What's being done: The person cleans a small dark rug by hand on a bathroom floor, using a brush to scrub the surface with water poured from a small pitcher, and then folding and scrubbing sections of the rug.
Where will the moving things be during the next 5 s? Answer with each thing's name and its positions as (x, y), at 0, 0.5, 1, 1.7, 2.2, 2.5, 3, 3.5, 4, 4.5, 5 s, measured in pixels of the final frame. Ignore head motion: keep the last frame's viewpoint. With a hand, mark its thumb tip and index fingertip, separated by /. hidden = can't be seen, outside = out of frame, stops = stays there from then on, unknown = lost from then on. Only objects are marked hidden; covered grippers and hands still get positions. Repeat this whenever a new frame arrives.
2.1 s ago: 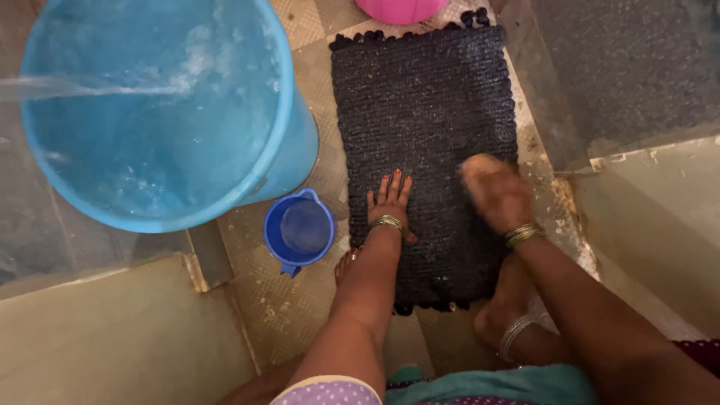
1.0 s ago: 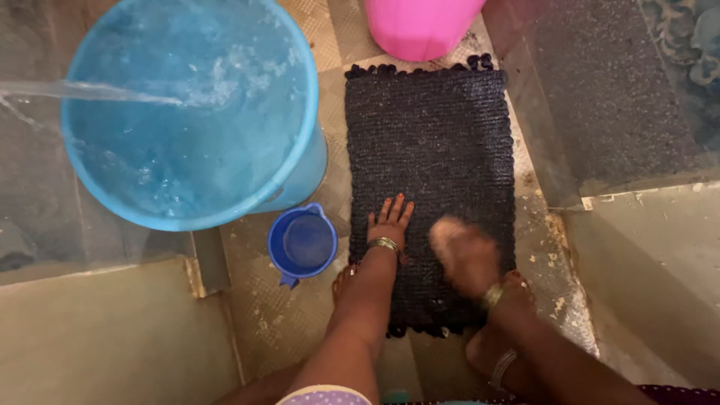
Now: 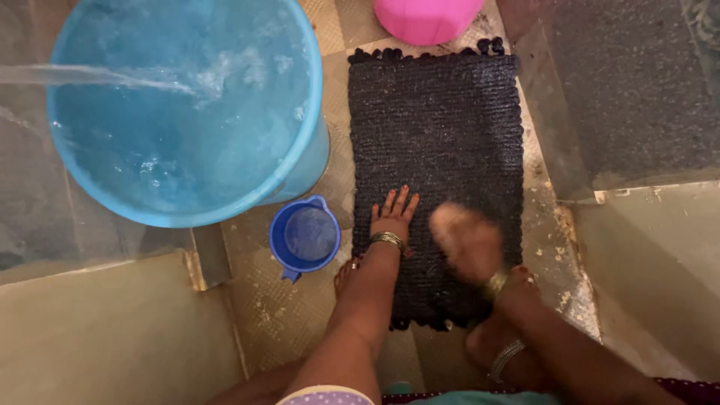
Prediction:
dark woven rug with tassels: (436, 186) (436, 186) (436, 186) (436, 186) (436, 186) (436, 186) (436, 186) (436, 186) (436, 186) (436, 186) (436, 202)
oval orange scrub brush: (451, 228) (431, 212) (398, 203) (458, 140) (454, 138) (390, 173) (404, 186) (419, 186) (482, 184) (495, 185) (489, 222)
left hand: (404, 248)/(417, 194) (423, 282)/(424, 223) (421, 279)/(423, 225) (420, 283)/(426, 224) (420, 285)/(427, 225) (419, 284)/(422, 229) (417, 285)/(420, 229) (417, 286)/(421, 228) (421, 282)/(425, 226) (449, 235)/(450, 189) (443, 285)/(438, 228)
right hand: (453, 246)/(453, 223) (440, 211)/(447, 208) (403, 192)/(411, 178) (466, 141)/(466, 138) (437, 166)/(454, 125) (401, 192)/(387, 172) (403, 198)/(404, 187) (422, 211)/(413, 194) (461, 217)/(459, 188) (478, 214)/(504, 178) (475, 253)/(497, 213)

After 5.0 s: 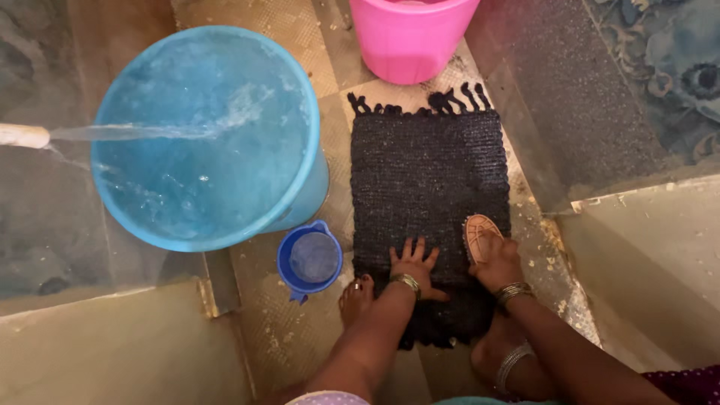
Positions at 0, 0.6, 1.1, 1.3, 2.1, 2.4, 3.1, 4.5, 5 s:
oval orange scrub brush: (483, 240) (486, 246) (427, 224) (469, 204) (466, 227) (438, 254) (467, 219) stops
small blue plastic pitcher: (309, 259) (309, 259) (309, 259) (309, 259) (309, 259) (309, 259) (309, 259) (487, 304) (507, 273)
left hand: (444, 302)/(435, 248) (442, 285)/(431, 242) (429, 272)/(418, 226) (419, 280)/(412, 226) (419, 286)/(414, 230) (418, 283)/(415, 228) (418, 282)/(414, 227) (454, 227)/(452, 223) (463, 203)/(463, 203)
right hand: (472, 270)/(489, 231) (474, 266)/(499, 238) (420, 247)/(431, 220) (460, 218)/(461, 192) (457, 229)/(457, 215) (448, 252)/(455, 235) (463, 242)/(462, 210) (480, 307)/(475, 294) (519, 296)/(514, 286)

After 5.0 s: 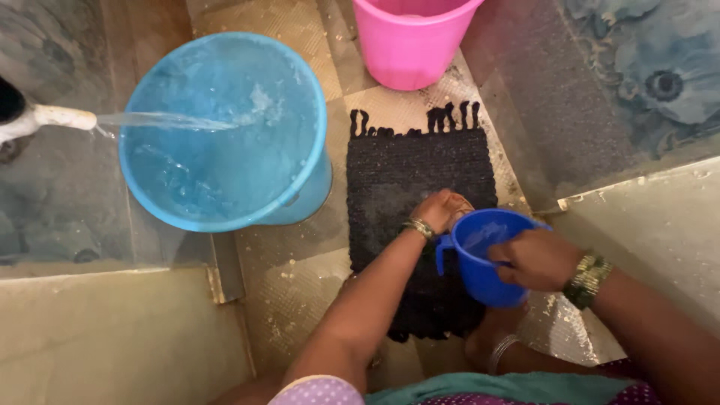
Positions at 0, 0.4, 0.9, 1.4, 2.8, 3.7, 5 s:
oval orange scrub brush: (459, 209) (459, 209) (453, 216) (460, 220) (462, 221) (459, 223) (477, 200)
small blue plastic pitcher: (493, 254) (468, 259) (455, 307) (309, 92) (413, 234) (309, 261) (309, 261)
left hand: (457, 198)/(458, 198) (486, 271)/(483, 257) (493, 296)/(486, 269) (260, 59)/(268, 60) (407, 266)/(412, 258) (405, 250)/(388, 250) (433, 282)/(431, 259)
right hand: (505, 276)/(501, 268) (496, 242)/(490, 244) (472, 221)/(483, 234) (447, 237)/(448, 244) (449, 218)/(453, 220) (446, 249)/(460, 218) (459, 203)/(463, 193)

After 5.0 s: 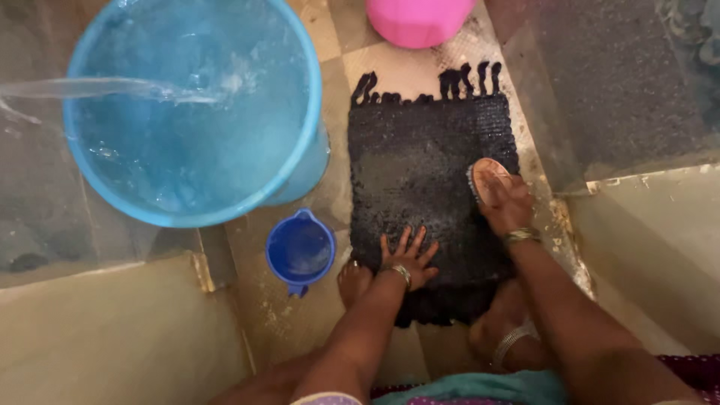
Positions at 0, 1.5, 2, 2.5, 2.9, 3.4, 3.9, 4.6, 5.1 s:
oval orange scrub brush: (491, 183) (505, 177) (493, 175) (453, 176) (379, 221) (396, 212) (404, 218) (486, 191) (426, 189)
left hand: (437, 273)/(436, 246) (437, 270)/(436, 242) (435, 272)/(435, 245) (437, 273)/(436, 245) (433, 256)/(425, 228) (441, 265)/(435, 240) stops
right hand: (470, 187)/(474, 174) (460, 187)/(464, 174) (476, 175)/(487, 158) (454, 188)/(458, 173) (390, 235)/(393, 204) (408, 231)/(392, 211) (412, 236)/(398, 219) (483, 209)/(487, 188) (430, 195)/(443, 190)

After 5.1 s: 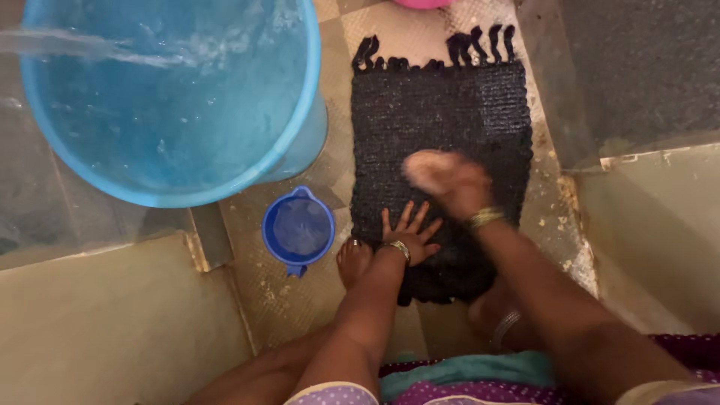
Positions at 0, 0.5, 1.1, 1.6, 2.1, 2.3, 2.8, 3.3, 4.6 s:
oval orange scrub brush: (430, 171) (388, 190) (379, 198) (450, 144) (449, 110) (377, 175) (391, 181) (422, 170) (505, 162)
left hand: (437, 251)/(435, 227) (438, 249)/(438, 225) (440, 247)/(437, 222) (440, 253)/(443, 227) (443, 251)/(444, 223) (445, 250)/(440, 226) (440, 251)/(436, 221) (436, 252)/(436, 227) (410, 186)/(399, 152)
right hand: (433, 177)/(447, 173) (391, 201)/(389, 181) (399, 200)/(390, 189) (450, 168)/(453, 153) (428, 130)/(436, 120) (393, 187)/(389, 167) (410, 195)/(410, 167) (439, 191)/(438, 177) (494, 169)/(525, 151)

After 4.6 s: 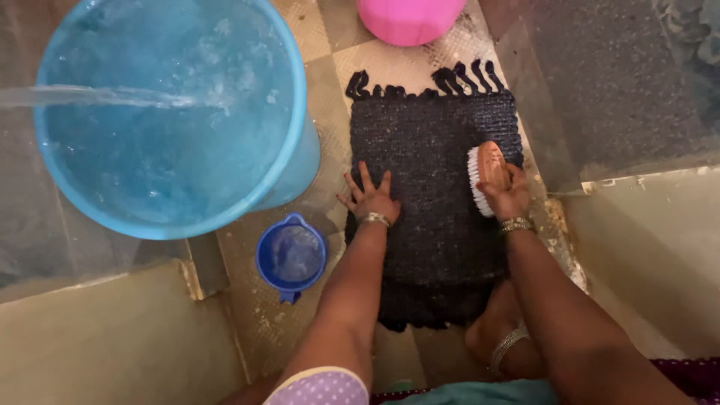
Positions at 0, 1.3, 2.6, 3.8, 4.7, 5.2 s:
dark woven rug with tassels: (434, 205) (428, 247) (429, 243) (435, 258) (431, 239) (431, 239)
oval orange scrub brush: (489, 177) (502, 237) (508, 188) (462, 221) (397, 192) (477, 173)
left hand: (399, 206)/(386, 174) (382, 260)/(375, 242) (417, 269)/(391, 228) (413, 215)/(411, 197) (388, 242)/(362, 194) (384, 246)/(365, 199)
right hand: (479, 184)/(507, 165) (500, 245)/(508, 212) (479, 205)/(493, 178) (447, 199)/(453, 190) (389, 203)/(399, 172) (448, 170)/(453, 170)

